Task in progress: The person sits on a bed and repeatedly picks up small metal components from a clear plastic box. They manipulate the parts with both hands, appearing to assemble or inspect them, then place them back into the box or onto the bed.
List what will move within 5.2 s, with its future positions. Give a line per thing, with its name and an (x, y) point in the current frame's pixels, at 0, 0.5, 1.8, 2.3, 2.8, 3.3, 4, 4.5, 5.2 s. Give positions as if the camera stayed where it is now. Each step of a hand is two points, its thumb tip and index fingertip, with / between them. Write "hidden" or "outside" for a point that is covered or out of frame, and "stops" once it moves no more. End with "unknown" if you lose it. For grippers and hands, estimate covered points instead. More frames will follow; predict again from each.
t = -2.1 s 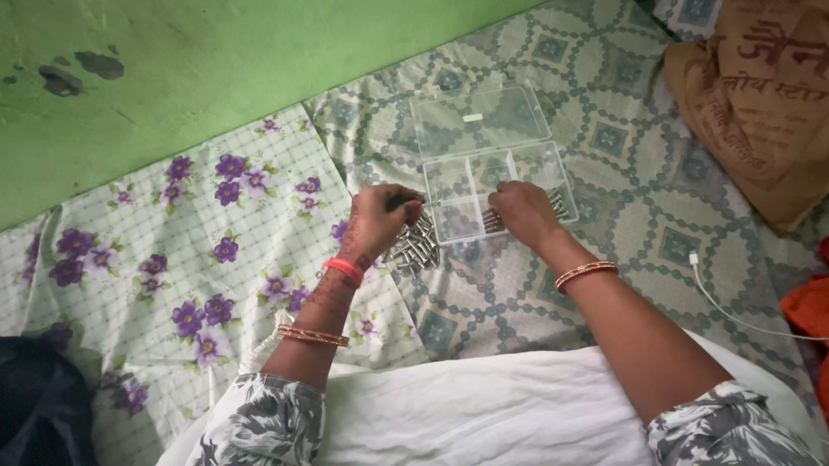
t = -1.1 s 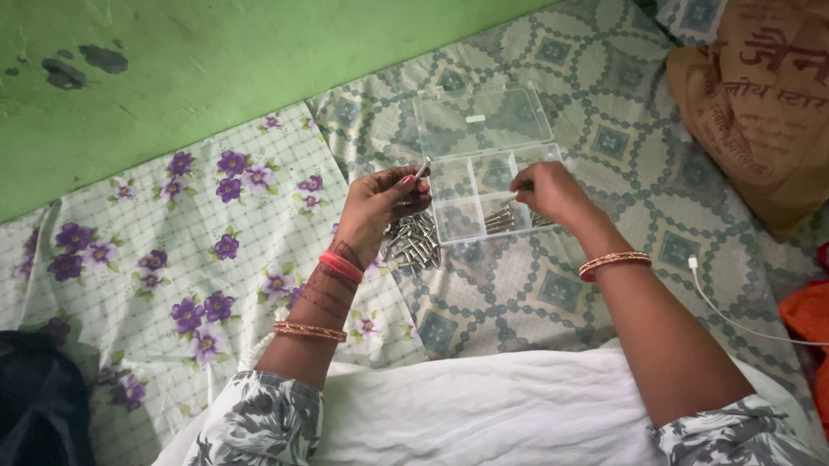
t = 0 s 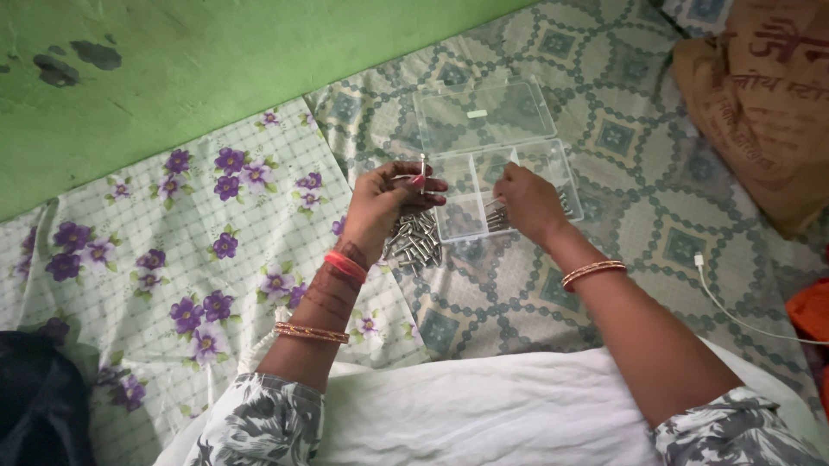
small silver bolt: (424, 172) (419, 166) (467, 145) (469, 145) (460, 141) (457, 146) stops
left hand: (416, 181)/(425, 172) (413, 176)/(420, 171) (452, 149)/(456, 137) (448, 149)/(452, 137) (443, 146)/(444, 134) (445, 148)/(444, 137) stops
right hand: (505, 197)/(500, 196) (504, 199)/(502, 200) (479, 151)/(477, 135) (473, 159)/(472, 132) (475, 150)/(471, 126) (473, 149)/(465, 135) stops

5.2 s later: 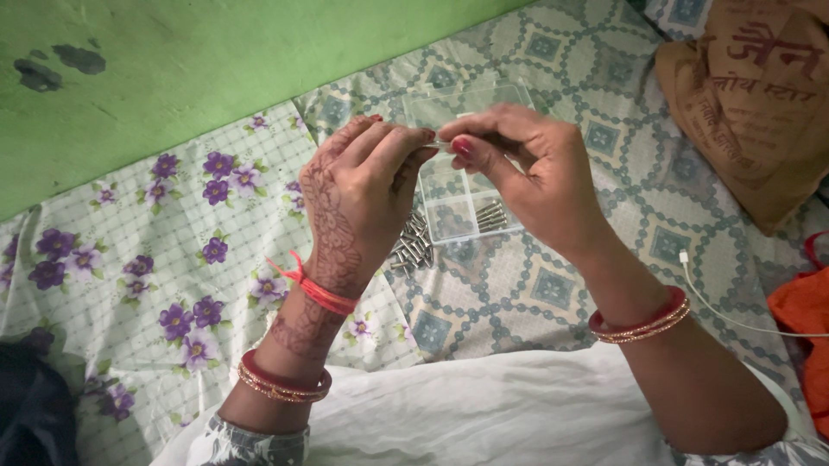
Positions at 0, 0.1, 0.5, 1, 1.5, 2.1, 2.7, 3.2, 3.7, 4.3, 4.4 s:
small silver bolt: (442, 144) (441, 146) (494, 148) (496, 209) hidden hidden hidden hidden hidden hidden hidden
long silver bolt: hidden hidden hidden hidden hidden (402, 145) (454, 146) (451, 149) (444, 152) stops
left hand: (432, 144)/(422, 135) (435, 147)/(422, 135) (420, 158)/(412, 157) (387, 227)/(389, 227) (388, 248)/(384, 245) (394, 160)/(401, 156) (438, 153)/(436, 135) (433, 161)/(431, 149) (424, 158)/(428, 144) stops
right hand: (460, 149)/(447, 128) (460, 154)/(449, 134) (497, 154)/(488, 143) (508, 213)/(503, 207) (489, 201)/(491, 196) (448, 167)/(443, 149) (463, 152)/(461, 128) (451, 162)/(448, 141) (451, 160)/(450, 145) (454, 155)/(451, 138) (454, 159)/(450, 146)

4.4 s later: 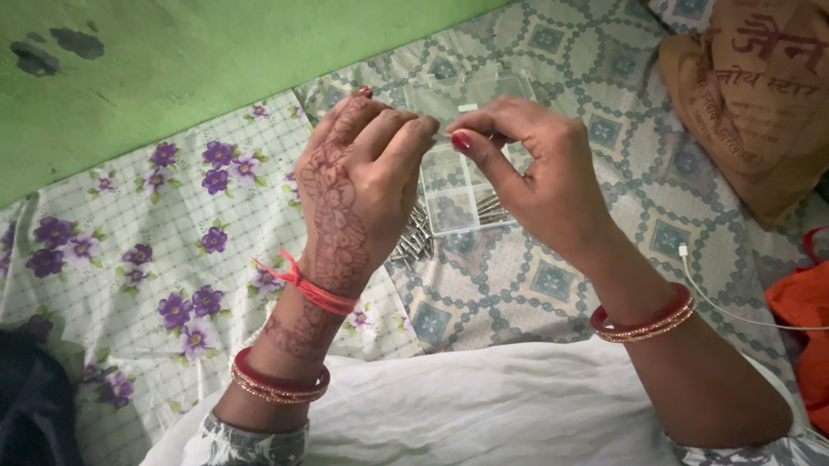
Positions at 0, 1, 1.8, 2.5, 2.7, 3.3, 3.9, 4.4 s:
long silver bolt: (444, 132) (448, 133) (452, 135) (456, 132) (455, 136) (524, 150) (545, 190) hidden
left hand: (424, 136)/(427, 124) (432, 139)/(427, 127) (430, 142)/(426, 127) (445, 144)/(430, 130) (442, 141)/(429, 132) (413, 170)/(408, 166) (379, 236)/(386, 230) (393, 238)/(403, 235)
right hand: (456, 141)/(453, 128) (458, 141)/(458, 118) (457, 142)/(460, 126) (461, 139)/(461, 121) (461, 148)/(456, 124) (544, 142)/(541, 143) (562, 181)/(556, 181) (521, 156)/(518, 153)

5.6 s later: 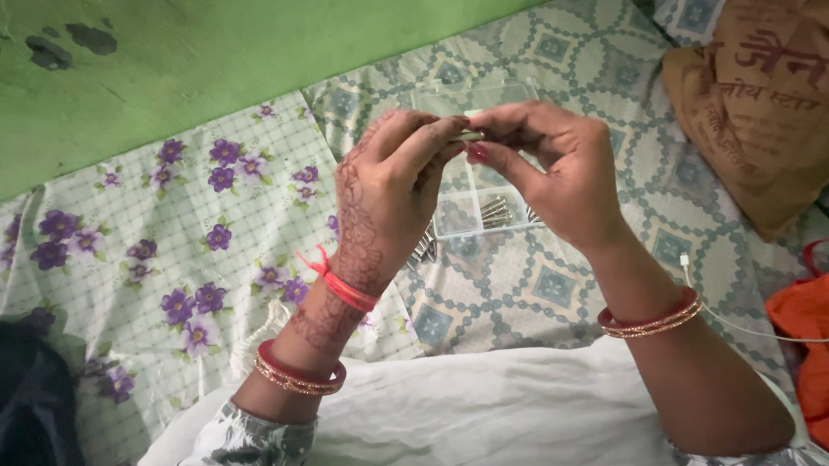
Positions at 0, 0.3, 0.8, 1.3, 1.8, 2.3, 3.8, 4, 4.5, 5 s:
small silver bolt: (469, 136) (468, 139) (468, 139) (470, 137) (467, 140) (465, 144) (509, 158) (508, 201) (496, 199) hidden
left hand: (452, 142)/(461, 119) (458, 148)/(455, 131) (451, 147)/(454, 130) (455, 147)/(455, 130) (456, 149)/(450, 133) (455, 149)/(449, 136) (430, 204)/(426, 203) (411, 231)/(420, 226) (411, 237)/(417, 237) (410, 245)/(413, 247)
right hand: (479, 151)/(473, 125) (478, 145)/(477, 122) (480, 147)/(474, 121) (486, 139)/(479, 121) (480, 141)/(472, 125) (475, 151)/(471, 129) (517, 159)/(506, 155) (520, 198)/(516, 193) (511, 210)/(511, 206) (494, 179)/(499, 174)

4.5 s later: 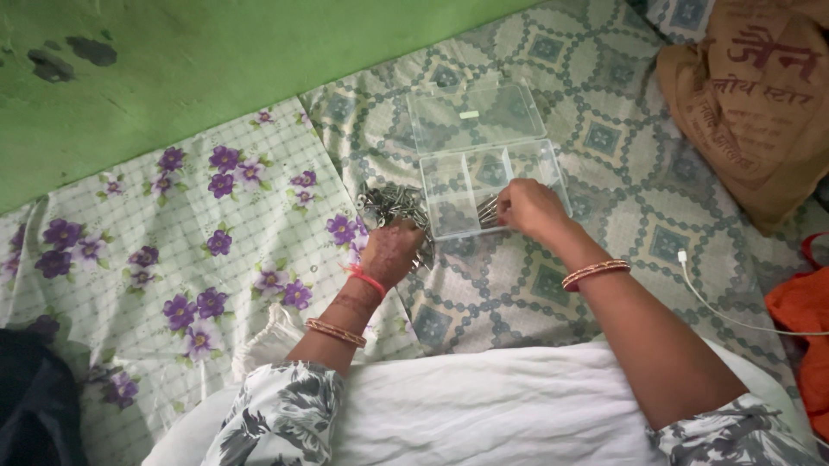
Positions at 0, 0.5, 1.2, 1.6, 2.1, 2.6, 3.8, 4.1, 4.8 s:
silver bolt with wide head: hidden hidden (430, 125) (440, 134) (458, 140) (457, 141) (455, 144) (453, 148) (458, 143)
left hand: (409, 244)/(415, 244) (409, 252)/(411, 254) (434, 149)/(440, 144) (427, 136)/(440, 138) (433, 153)/(438, 134) (427, 152)/(435, 139) (434, 154)/(435, 140) (434, 157)/(438, 145) (434, 151)/(433, 140)
right hand: (504, 218)/(504, 214) (486, 187)/(490, 183) (451, 166)/(449, 138) (462, 154)/(458, 133) (476, 142)/(471, 127) (463, 156)/(465, 130) (469, 152)/(466, 135) (470, 147)/(463, 144) (467, 151)/(469, 134)

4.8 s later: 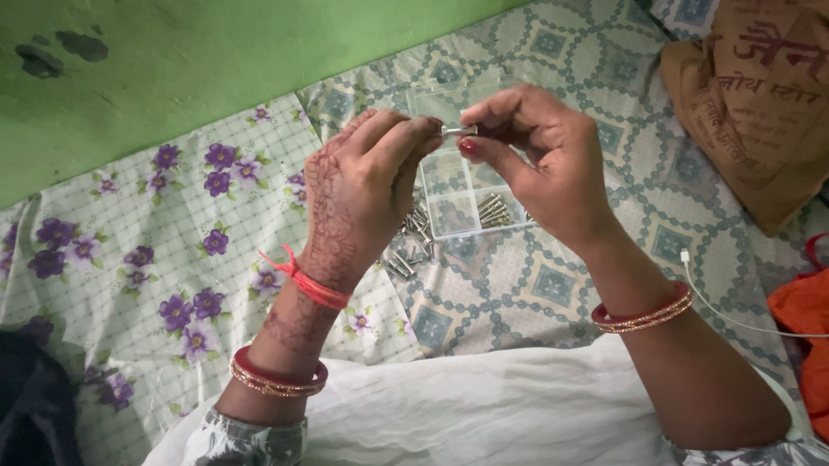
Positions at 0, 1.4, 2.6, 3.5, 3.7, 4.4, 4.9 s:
silver bolt with wide head: (459, 131) (461, 127) (445, 132) (503, 205) (500, 208) (497, 207) hidden
thin silver bolt: hidden hidden hidden hidden hidden (409, 256) (398, 240)
left hand: (432, 140)/(431, 127) (435, 140)/(436, 126) (433, 144)/(445, 111) (399, 262)/(399, 251) (396, 258)/(398, 255) (393, 257)/(396, 255) (393, 242)/(392, 235)
right hand: (468, 140)/(471, 121) (469, 130)/(467, 120) (470, 144)/(465, 131) (518, 203)/(514, 201) (518, 206)/(515, 202) (514, 205)/(513, 203) (513, 179)/(519, 173)

